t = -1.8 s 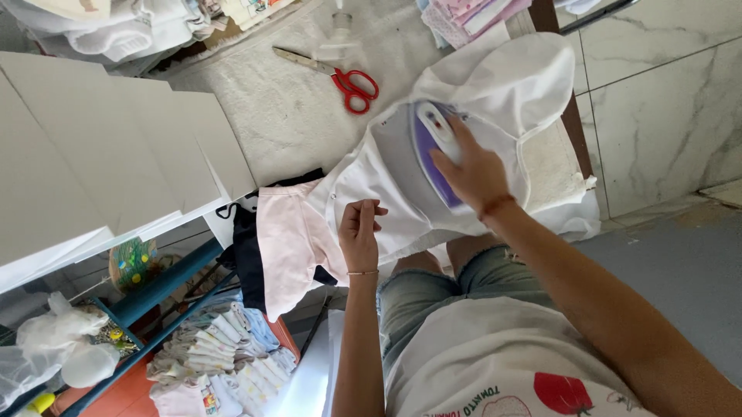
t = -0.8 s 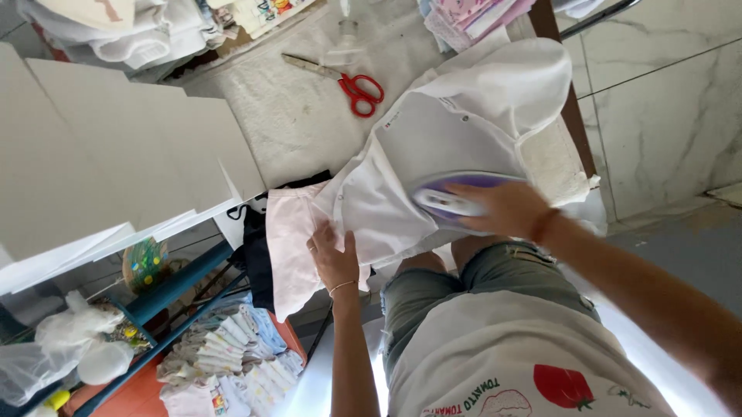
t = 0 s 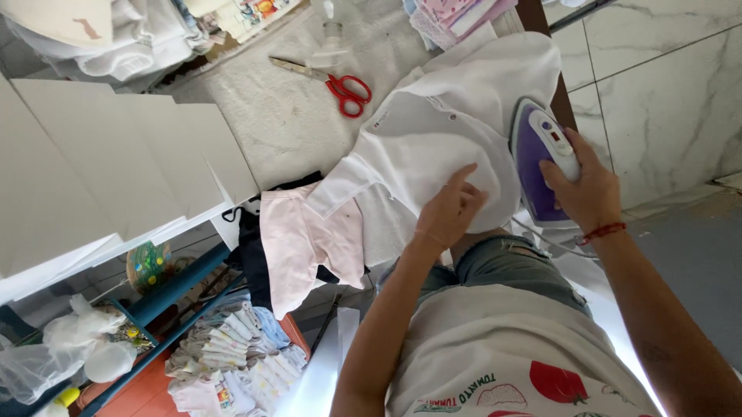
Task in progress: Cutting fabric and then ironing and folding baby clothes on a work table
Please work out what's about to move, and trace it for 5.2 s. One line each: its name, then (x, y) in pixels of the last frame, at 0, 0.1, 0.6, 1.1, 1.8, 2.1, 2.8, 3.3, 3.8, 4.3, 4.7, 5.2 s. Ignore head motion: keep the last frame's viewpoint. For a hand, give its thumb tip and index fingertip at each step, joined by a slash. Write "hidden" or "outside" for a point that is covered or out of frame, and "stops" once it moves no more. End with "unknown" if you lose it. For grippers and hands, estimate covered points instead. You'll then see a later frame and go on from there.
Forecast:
white baby bodysuit with bear print: (441, 148) (439, 145) (440, 145) (437, 141) (433, 144) (436, 145) (428, 154) (427, 157) (433, 158) stops
left hand: (482, 194)/(475, 165) (483, 220)/(485, 200) (449, 164)/(447, 152) (403, 226)/(398, 228) (436, 181)/(435, 175) (446, 134)/(447, 118) (355, 239)/(330, 234) (329, 261)/(327, 259) (333, 259)/(330, 258) (391, 223)/(379, 216) (389, 224)/(381, 225) (336, 331)/(340, 325)
right hand: (547, 164)/(567, 130) (545, 163)/(566, 128) (542, 161)/(582, 115) (483, 163)/(476, 153) (546, 243)/(546, 236) (521, 219)/(524, 199) (410, 208)/(412, 204) (387, 213)/(392, 200) (399, 219)/(400, 215) (429, 215)/(427, 199) (401, 175)/(406, 176) (400, 180)/(404, 179)

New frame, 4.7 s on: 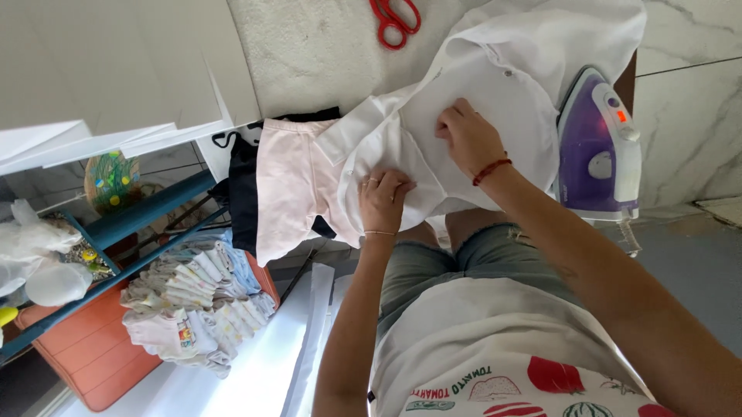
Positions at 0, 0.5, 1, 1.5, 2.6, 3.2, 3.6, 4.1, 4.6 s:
white baby bodysuit with bear print: (478, 118) (477, 120) (477, 120) (477, 120) (477, 115) (493, 106) (492, 101) (498, 95) (497, 97)
left hand: (415, 182)/(406, 182) (326, 287)/(331, 282) (335, 236)/(331, 232) (340, 223)/(334, 220) (356, 204)/(344, 201) (430, 144)/(431, 139) (412, 88)/(404, 69) (470, 101)/(479, 82) (479, 78)/(474, 73)
right hand: (440, 129)/(446, 131) (439, 134)/(444, 133) (459, 191)/(456, 176) (450, 146)/(441, 137) (450, 239)/(451, 231) (519, 105)/(514, 92) (514, 80)/(518, 69) (505, 90)/(506, 94) (512, 72)/(516, 71)

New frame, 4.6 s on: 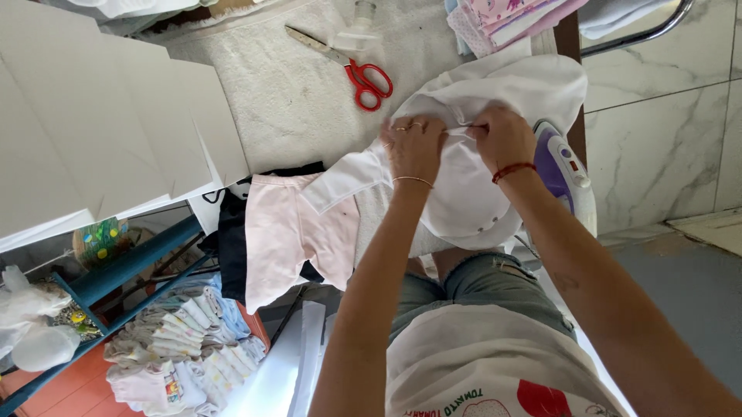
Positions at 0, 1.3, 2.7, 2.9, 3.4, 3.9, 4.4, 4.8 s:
purple and white iron: (562, 176) (562, 176) (499, 186) (481, 174) (470, 173) (457, 213) (451, 210) (481, 181)
left hand: (443, 134)/(439, 130) (445, 215)/(444, 209) (359, 144)/(346, 155) stops
right hand: (472, 129)/(475, 127) (529, 151)/(536, 132) (484, 196)/(487, 162) (471, 183)/(471, 151) (461, 184)/(454, 153) (439, 230)/(429, 196) (439, 230)/(427, 198) (461, 189)/(471, 153)

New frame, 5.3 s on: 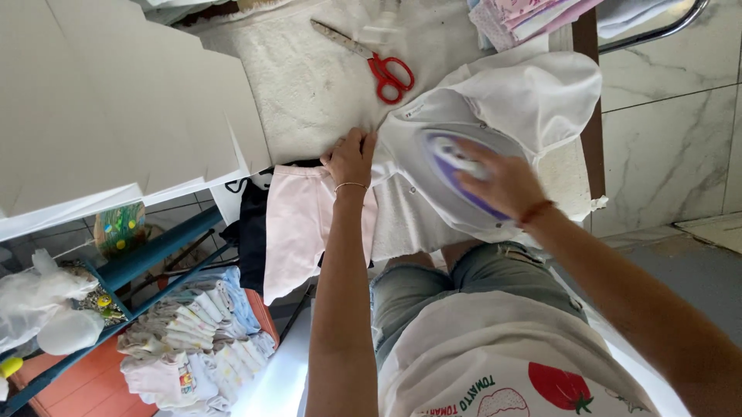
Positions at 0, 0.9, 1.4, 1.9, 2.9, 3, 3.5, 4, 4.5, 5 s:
purple and white iron: (470, 173) (458, 168) (494, 199) (594, 193) (593, 189) (604, 196) (572, 150) (567, 146) stops
white baby bodysuit with bear print: (467, 141) (464, 142) (472, 143) (473, 148) (479, 148) (473, 157) (405, 189) (409, 220) (427, 123) (409, 122)
left hand: (375, 133)/(364, 145) (346, 195)/(333, 202) (360, 168)/(365, 167) (507, 233)/(499, 183) (424, 157)/(405, 149) (402, 176)/(383, 175) (381, 162)/(362, 155) (423, 220)/(412, 185) (341, 203)/(353, 207) (435, 218)/(446, 213)
right hand: (463, 174)/(460, 144) (443, 169)/(448, 137) (474, 202)/(465, 168) (604, 186)/(613, 157) (605, 181)/(621, 157) (623, 190)/(635, 162) (583, 141)/(587, 114) (463, 195)/(452, 180) (615, 146)/(623, 183) (549, 175)/(565, 181)

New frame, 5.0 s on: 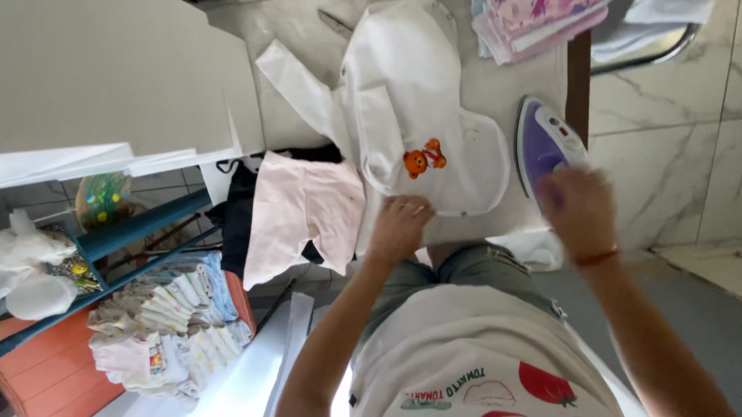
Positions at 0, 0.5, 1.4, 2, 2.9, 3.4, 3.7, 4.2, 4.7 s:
left hand: (422, 217)/(434, 212) (477, 233)/(480, 212) (472, 225)/(478, 209) (471, 223)/(477, 209) (467, 222)/(480, 209) (469, 224)/(479, 209) (468, 223)/(478, 212) (489, 187)/(482, 169) (392, 204)/(400, 196)
right hand: (534, 183)/(548, 190) (467, 137)/(474, 131) (491, 130)/(492, 130) (472, 138)/(476, 140) (547, 87)/(542, 85) (479, 127)/(480, 127) (493, 112)/(492, 120) (556, 154)/(581, 137) (545, 154)/(559, 123)

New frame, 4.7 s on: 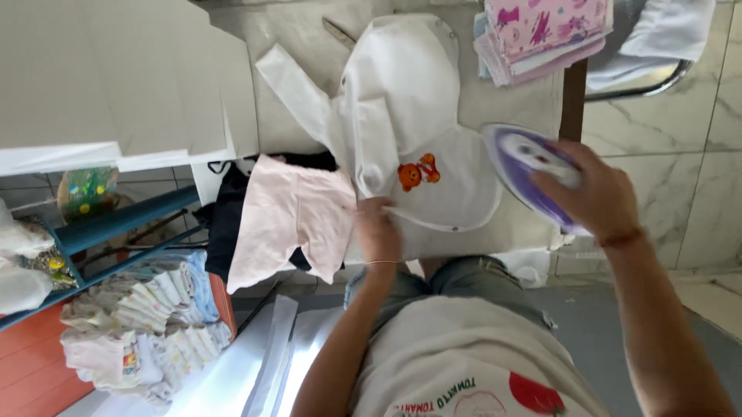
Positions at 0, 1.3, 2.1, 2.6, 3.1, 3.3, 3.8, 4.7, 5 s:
purple and white iron: (539, 177) (467, 192) (488, 188) (513, 201) (486, 163) (496, 191) (495, 218) (540, 214) (557, 210)
white baby bodysuit with bear print: (403, 130) (398, 130) (405, 131) (414, 131) (423, 128) (423, 128) (423, 128) (428, 134) (430, 137)
left hand: (383, 215)/(392, 207) (373, 197)/(360, 196) (370, 200)/(360, 201) (372, 201)/(359, 202) (465, 233)/(464, 234) (460, 239)/(461, 239) (384, 237)/(385, 231) (382, 197)/(366, 193) (396, 189)/(383, 189)
right hand: (537, 176)/(552, 146) (452, 210)/(453, 183) (466, 189)/(477, 157) (498, 196)/(517, 173) (475, 182)/(472, 146) (465, 215)/(455, 173) (482, 238)/(474, 207) (537, 206)/(555, 187) (565, 196)/(584, 184)

